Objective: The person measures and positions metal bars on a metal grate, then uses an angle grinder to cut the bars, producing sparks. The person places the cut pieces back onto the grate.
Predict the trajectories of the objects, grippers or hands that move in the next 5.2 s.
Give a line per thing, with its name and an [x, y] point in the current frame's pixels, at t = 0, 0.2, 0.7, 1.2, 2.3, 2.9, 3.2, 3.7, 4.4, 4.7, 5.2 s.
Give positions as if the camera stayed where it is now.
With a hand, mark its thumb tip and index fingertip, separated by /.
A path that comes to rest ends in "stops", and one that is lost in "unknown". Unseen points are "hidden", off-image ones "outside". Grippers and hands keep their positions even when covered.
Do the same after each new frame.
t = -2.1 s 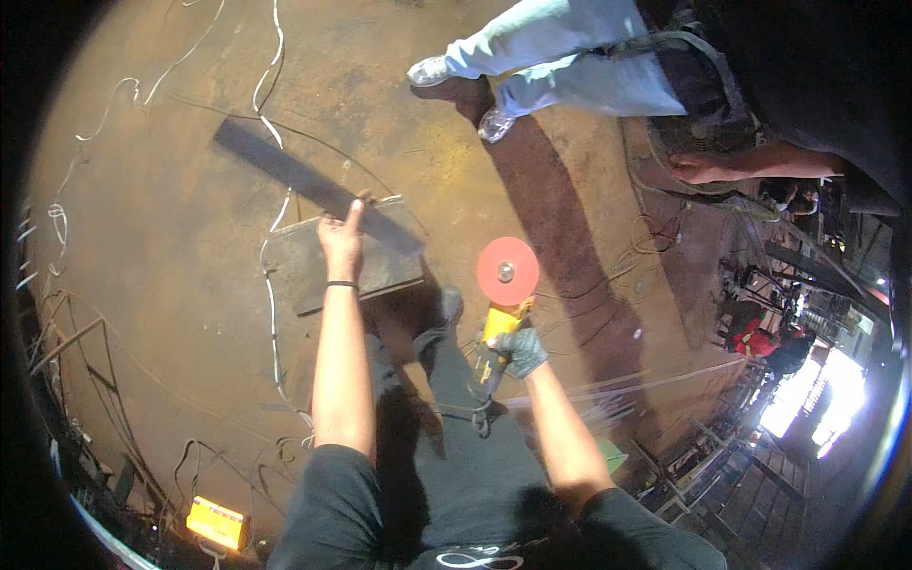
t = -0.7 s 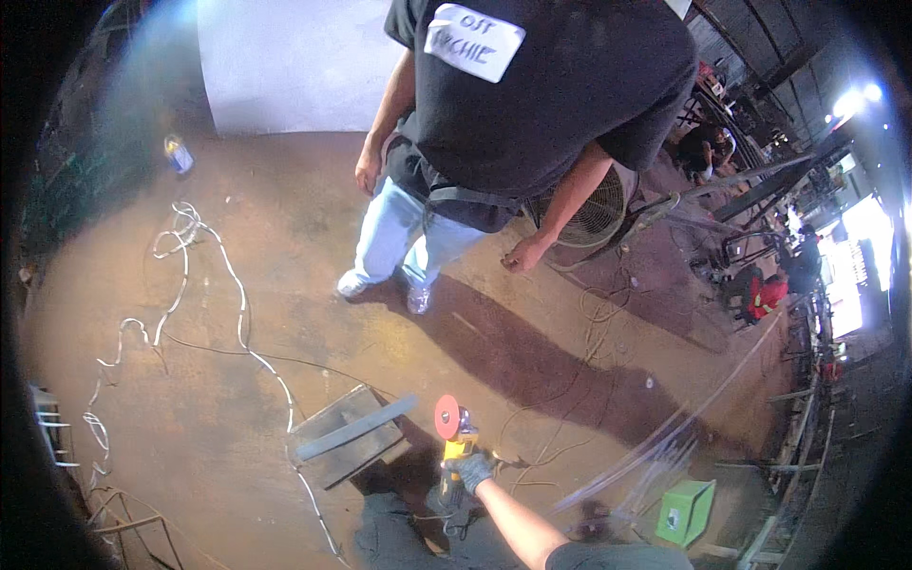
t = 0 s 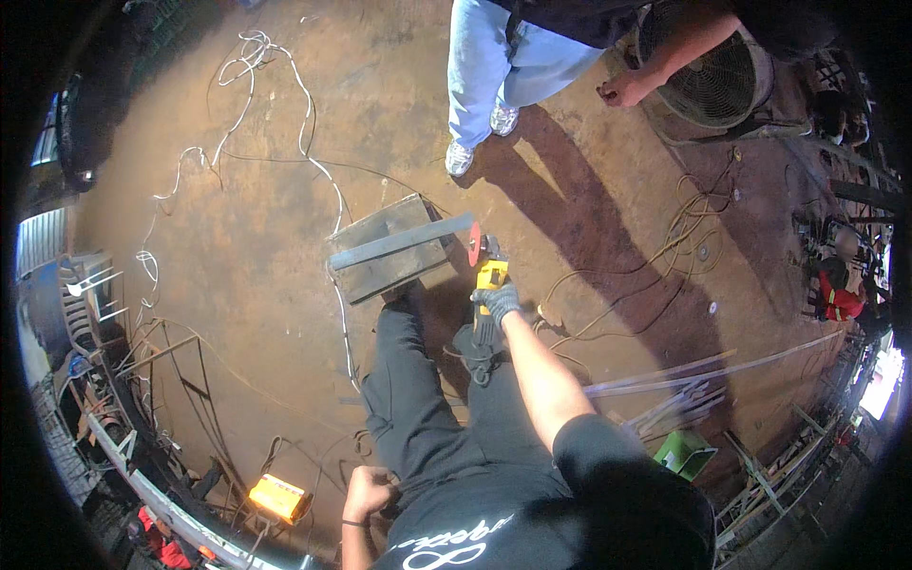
yellow angle grinder with red disc: [490, 278] [495, 290] [501, 291] [503, 284] [508, 291] [537, 280] [531, 272] [514, 261] [505, 257] [502, 254] [495, 249]
left hand: [390, 488]/[394, 487] [389, 471]/[394, 469] [466, 352]/[448, 343] [504, 341]/[489, 313] [504, 352]/[497, 333] [499, 331]/[480, 300] [145, 501]/[142, 511] [470, 340]/[459, 320] [488, 325]/[480, 325] [486, 318]/[481, 318] [478, 319]/[473, 318]
right hand: [470, 294]/[484, 280] [471, 305]/[486, 287] [492, 293]/[497, 284] [516, 284]/[503, 279] [523, 290]/[505, 293] [528, 286]/[520, 286] [516, 284]/[517, 281] [496, 275]/[509, 262] [491, 276]/[503, 265] [490, 271]/[501, 261] [485, 267]/[497, 254]

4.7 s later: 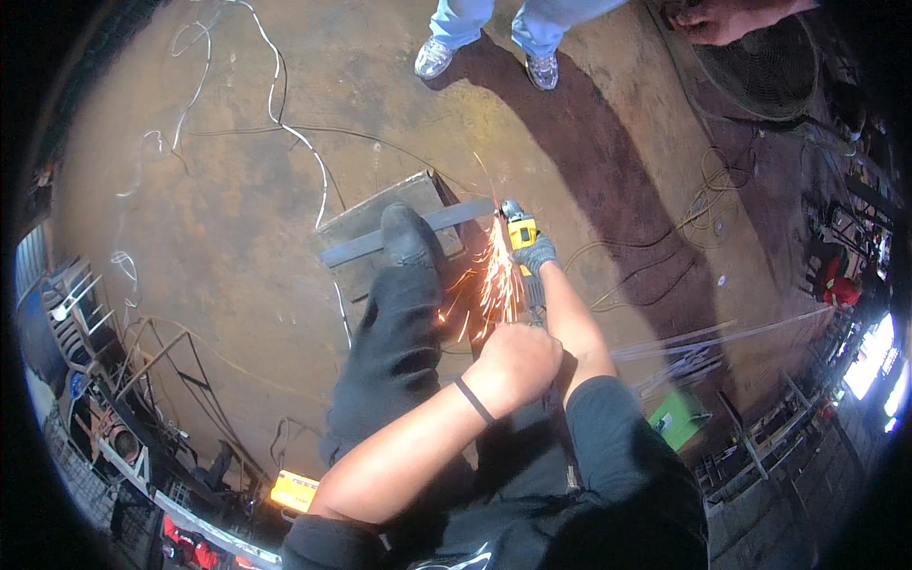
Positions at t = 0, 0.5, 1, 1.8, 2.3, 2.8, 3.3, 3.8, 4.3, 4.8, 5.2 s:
yellow angle grinder with red disc: [523, 235] [516, 229] [515, 230] [511, 228] [507, 227] [513, 235] [509, 227] stops
left hand: [537, 365]/[530, 362] [528, 365]/[521, 361] [528, 368]/[517, 362] [532, 373]/[521, 361] [533, 374]/[525, 359] [530, 374]/[520, 361] stops

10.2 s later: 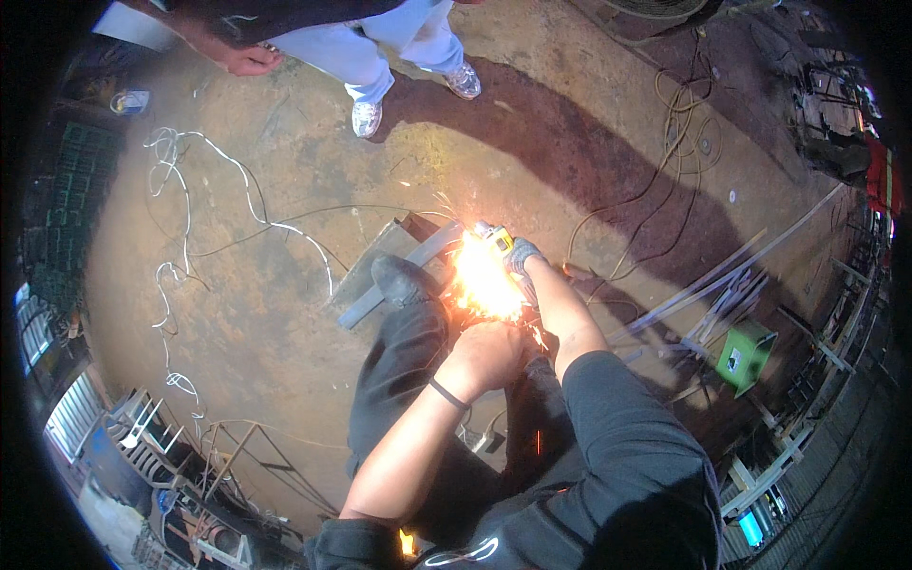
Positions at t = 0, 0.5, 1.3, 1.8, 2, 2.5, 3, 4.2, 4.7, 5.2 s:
yellow angle grinder with red disc: [500, 241] [490, 228] [492, 230] [492, 228] [501, 240] [536, 294] [472, 321] [371, 351] [374, 298] [372, 299]
flat steel bar: [403, 272] [403, 272] [403, 272] [403, 272] [403, 272] [403, 272] [403, 272] [396, 285] [571, 254] [616, 334]
left hand: [522, 353]/[513, 349] [516, 351]/[503, 353] [523, 349]/[507, 349] [521, 352]/[506, 352] [522, 355]/[509, 351] [534, 366]/[506, 339] [511, 354]/[495, 336] [392, 373]/[372, 366] [375, 325]/[360, 310] [389, 347]/[358, 334]
right hand: [502, 271]/[507, 253] [495, 259]/[502, 239] [496, 261]/[503, 242] [494, 260]/[502, 241] [500, 267]/[506, 251] [530, 287]/[525, 281] [470, 326]/[466, 314] [416, 265]/[415, 255] [577, 277]/[582, 268] [619, 356]/[631, 354]

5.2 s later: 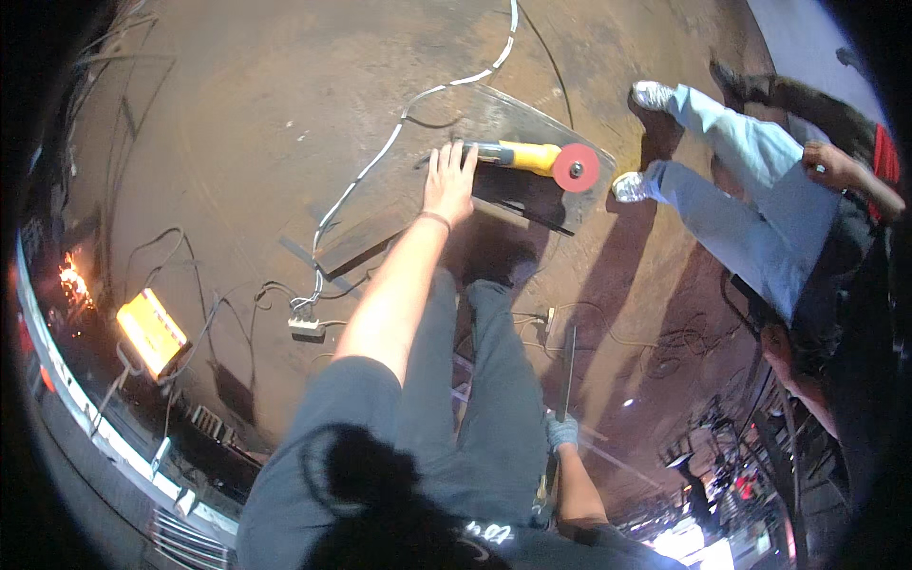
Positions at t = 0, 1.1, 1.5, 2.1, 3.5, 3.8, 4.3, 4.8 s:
left hand: [459, 191]/[469, 147] [107, 260]/[104, 258] [53, 262]/[56, 262] unknown
right hand: [546, 410]/[548, 417] [173, 9]/outside unknown

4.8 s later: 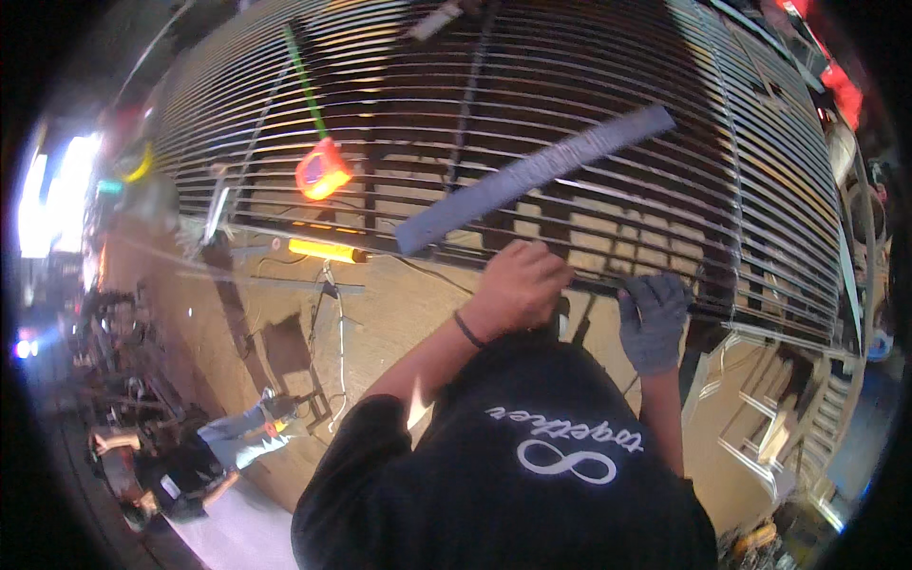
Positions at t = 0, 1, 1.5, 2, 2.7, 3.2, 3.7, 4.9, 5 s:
flat steel bar: [587, 284] [582, 307] [582, 279] [577, 282] [565, 280] [554, 279] [552, 273] [586, 303] [590, 311]
left hand: [555, 295]/[569, 281] [578, 313]/[593, 284] [574, 301]/[580, 263] [568, 301]/[569, 255] [567, 304]/[572, 262] [575, 302]/[577, 264] [569, 304]/[581, 263] [561, 318]/[598, 291] [559, 325]/[604, 302]
right hand: [627, 298]/[633, 288] [638, 293]/[638, 263] [617, 286]/[626, 272] [601, 286]/[616, 265] [584, 284]/[601, 264] [586, 291]/[603, 278] [583, 294]/[598, 279] [606, 302]/[607, 286] [604, 316]/[608, 296]

